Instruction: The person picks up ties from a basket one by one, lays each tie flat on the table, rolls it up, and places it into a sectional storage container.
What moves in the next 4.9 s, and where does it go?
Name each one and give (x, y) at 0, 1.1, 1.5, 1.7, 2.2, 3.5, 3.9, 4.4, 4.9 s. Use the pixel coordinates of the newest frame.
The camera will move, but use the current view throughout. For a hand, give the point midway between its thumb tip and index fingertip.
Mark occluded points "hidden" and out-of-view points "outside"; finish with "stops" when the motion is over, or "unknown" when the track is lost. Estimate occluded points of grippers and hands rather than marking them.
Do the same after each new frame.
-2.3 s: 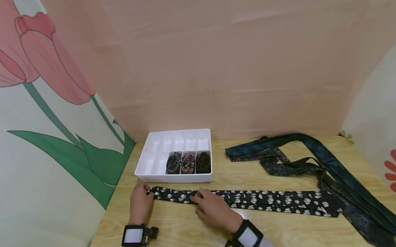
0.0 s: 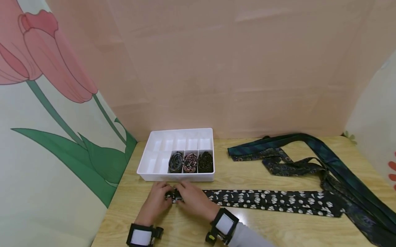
black tie with white floral print: (257, 200) (258, 200) (258, 200) (259, 200) (258, 202) (255, 204) (251, 205) stops
left hand: (181, 195) (188, 197) (191, 200) (193, 201) (197, 203) (205, 204) (206, 203) (208, 208) (210, 208)
right hand: (185, 194) (190, 195) (193, 197) (197, 198) (199, 200) (206, 201) (209, 201) (209, 206) (212, 207)

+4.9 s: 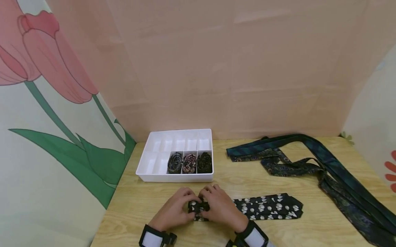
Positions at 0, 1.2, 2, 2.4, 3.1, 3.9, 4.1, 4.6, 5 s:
black tie with white floral print: (249, 208) (245, 204) (244, 206) (244, 207) (204, 209) (204, 211) stops
left hand: (209, 208) (207, 209) (209, 208) (210, 208) (212, 209) (212, 209) (212, 209) (213, 209) (217, 212)
right hand: (210, 207) (211, 208) (211, 207) (212, 208) (216, 210) (220, 215) (223, 214) (218, 210) (220, 211)

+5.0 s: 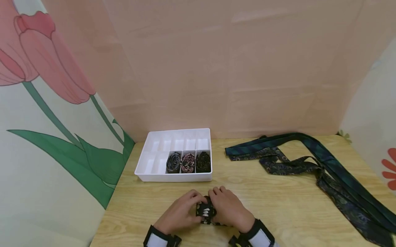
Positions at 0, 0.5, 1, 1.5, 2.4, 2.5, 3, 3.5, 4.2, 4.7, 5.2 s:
black tie with white floral print: (205, 210) (206, 210) (205, 210) (208, 209) (209, 206) (210, 204) (203, 194) (202, 194) (198, 194) (181, 175) (158, 156)
left hand: (215, 211) (217, 210) (217, 210) (219, 209) (217, 209) (218, 206) (216, 189) (215, 196) (213, 194) (193, 174) (170, 155)
right hand: (219, 210) (217, 210) (217, 209) (220, 209) (225, 208) (226, 206) (218, 198) (217, 193) (221, 186) (220, 168) (219, 169)

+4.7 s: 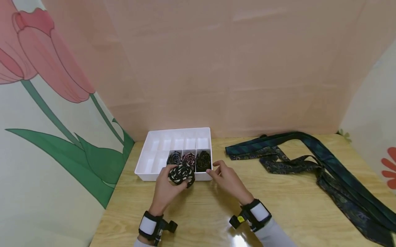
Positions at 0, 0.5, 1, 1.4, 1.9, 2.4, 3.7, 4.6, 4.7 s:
black tie with white floral print: (181, 174) (158, 155) (159, 161) (159, 160) (161, 161) (162, 159) (159, 162) stops
dark paisley tie: (303, 166) (303, 166) (303, 166) (303, 166) (303, 166) (303, 166) (300, 167) (291, 176) (289, 178)
left hand: (194, 173) (170, 155) (169, 162) (170, 161) (170, 161) (174, 159) (180, 173) (227, 196) (227, 196)
right hand: (221, 168) (219, 168) (219, 169) (219, 169) (219, 169) (219, 169) (259, 161) (249, 156) (248, 154)

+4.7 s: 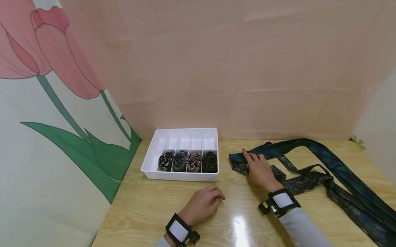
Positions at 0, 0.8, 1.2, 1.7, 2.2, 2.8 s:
green and navy plaid tie: (325, 153) (315, 159) (306, 162) (288, 170) (281, 168) hidden
left hand: (232, 198) (231, 176) (229, 178) (205, 168) (197, 167) unknown
right hand: (255, 157) (246, 165) (243, 177) (284, 169) (317, 168) unknown

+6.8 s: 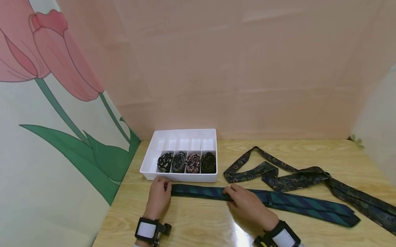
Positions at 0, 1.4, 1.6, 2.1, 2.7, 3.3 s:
green and navy plaid tie: (260, 197) (265, 198) (267, 198) stops
left hand: (180, 184) (189, 191) (191, 192) (193, 192) (196, 192) (203, 194)
right hand: (235, 199) (230, 199) (211, 197) (192, 191) (198, 194) (204, 195)

